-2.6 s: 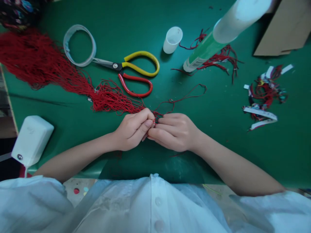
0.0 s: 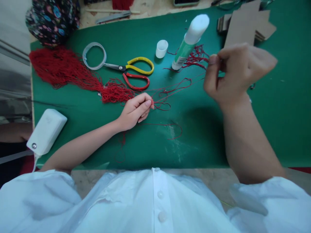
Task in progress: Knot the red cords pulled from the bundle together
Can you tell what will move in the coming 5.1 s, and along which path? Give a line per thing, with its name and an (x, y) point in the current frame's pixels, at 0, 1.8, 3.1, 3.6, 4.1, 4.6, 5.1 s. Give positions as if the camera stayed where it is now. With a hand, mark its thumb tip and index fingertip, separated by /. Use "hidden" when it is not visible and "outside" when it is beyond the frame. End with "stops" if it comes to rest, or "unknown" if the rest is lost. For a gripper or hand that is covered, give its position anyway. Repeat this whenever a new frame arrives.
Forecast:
red cord strands: (160, 103) (166, 99) (153, 100) (148, 100) (152, 99) (154, 99) (156, 102)
left hand: (153, 100)/(151, 108) (152, 100)/(151, 109) (147, 93)/(147, 102) (145, 96)/(148, 103) (151, 97)/(151, 104) (153, 100)/(152, 105) (153, 101)/(153, 108)

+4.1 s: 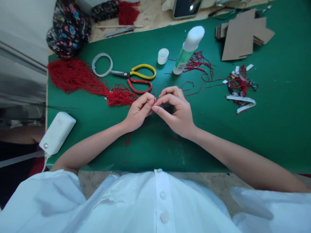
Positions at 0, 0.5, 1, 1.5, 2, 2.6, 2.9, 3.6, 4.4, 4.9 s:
red cord strands: (155, 102) (156, 102) (158, 104) (158, 106) (158, 107) (170, 105) (139, 112) (130, 121) (132, 121) (138, 129)
left hand: (154, 100)/(154, 107) (155, 102)/(155, 108) (156, 103)/(155, 110) (160, 107)/(156, 113) (158, 106)/(157, 112) (134, 135)/(133, 137) (79, 149)/(86, 149) (82, 144)/(84, 144) (65, 136)/(62, 126) (83, 130)/(86, 125)
right hand: (151, 107)/(154, 106) (156, 103)/(159, 104) (159, 109)/(158, 98) (156, 116)/(159, 106) (155, 112)/(161, 110) (229, 65)/(211, 86) (222, 64)/(206, 86) (208, 77)/(199, 95) (206, 75)/(197, 95) (185, 101)/(187, 112)

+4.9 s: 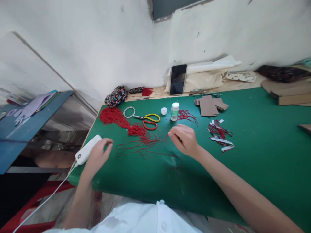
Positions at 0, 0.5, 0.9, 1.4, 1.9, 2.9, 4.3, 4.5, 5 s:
red cord strands: (146, 145) (165, 142) (160, 145) (161, 146) (161, 144) (148, 137) (158, 124) stops
left hand: (111, 145)/(112, 143) (170, 145)/(163, 146) (162, 142)/(158, 150) (162, 144)/(160, 153) (163, 146)/(161, 154) (144, 131)/(144, 137) (157, 121)/(158, 127) stops
right hand: (169, 133)/(172, 139) (165, 140)/(171, 144) (161, 142)/(168, 147) (161, 145)/(166, 150) (162, 139)/(164, 143) (154, 133)/(156, 135) (158, 121)/(159, 122) stops

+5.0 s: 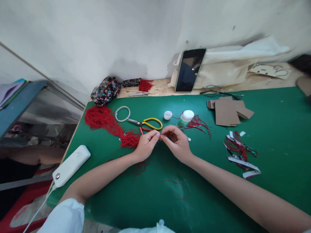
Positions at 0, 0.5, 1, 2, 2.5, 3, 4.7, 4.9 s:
red cord strands: (160, 135) (158, 136) (158, 137) (159, 137) (160, 137) (161, 136) (125, 166) (132, 159)
right hand: (160, 135)/(162, 133) (158, 138)/(158, 134) (158, 135)/(162, 143) (158, 136)/(163, 145) (159, 135)/(165, 144) (161, 133)/(166, 143) (158, 137)/(163, 145) (157, 138)/(163, 146)

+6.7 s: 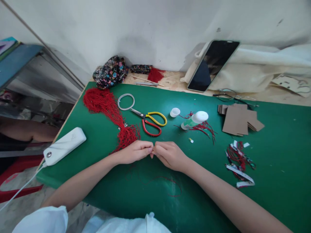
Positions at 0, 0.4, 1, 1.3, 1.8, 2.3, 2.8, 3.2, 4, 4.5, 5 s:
red cord strands: (153, 150) (153, 149) (155, 163) (155, 168) (153, 162) (154, 150) (152, 142) (149, 143) (150, 144) (151, 142) (152, 144)
left hand: (155, 148)/(151, 156) (155, 145)/(149, 153) (153, 162)/(149, 169) (152, 169)/(148, 172) (154, 166)/(148, 171) (155, 155)/(148, 162) (151, 138)/(145, 145) stops
right hand: (154, 150)/(154, 155) (154, 148)/(154, 151) (151, 154)/(140, 143) (145, 154)/(135, 144) (147, 147)/(145, 146) (155, 140)/(156, 143) (161, 140)/(161, 142) (152, 148)/(153, 147) (164, 143)/(154, 142) (158, 138)/(151, 134) (152, 156)/(165, 161)

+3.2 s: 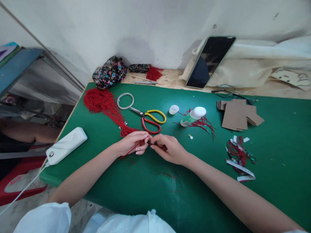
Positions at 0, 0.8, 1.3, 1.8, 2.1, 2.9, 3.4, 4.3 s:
right hand: (152, 145)/(153, 144) (163, 139)/(153, 139) (158, 135)/(151, 131) (152, 153)/(165, 157) (154, 142)/(153, 141) (150, 146)/(153, 146) (154, 141)/(157, 148) (151, 145)/(155, 149)

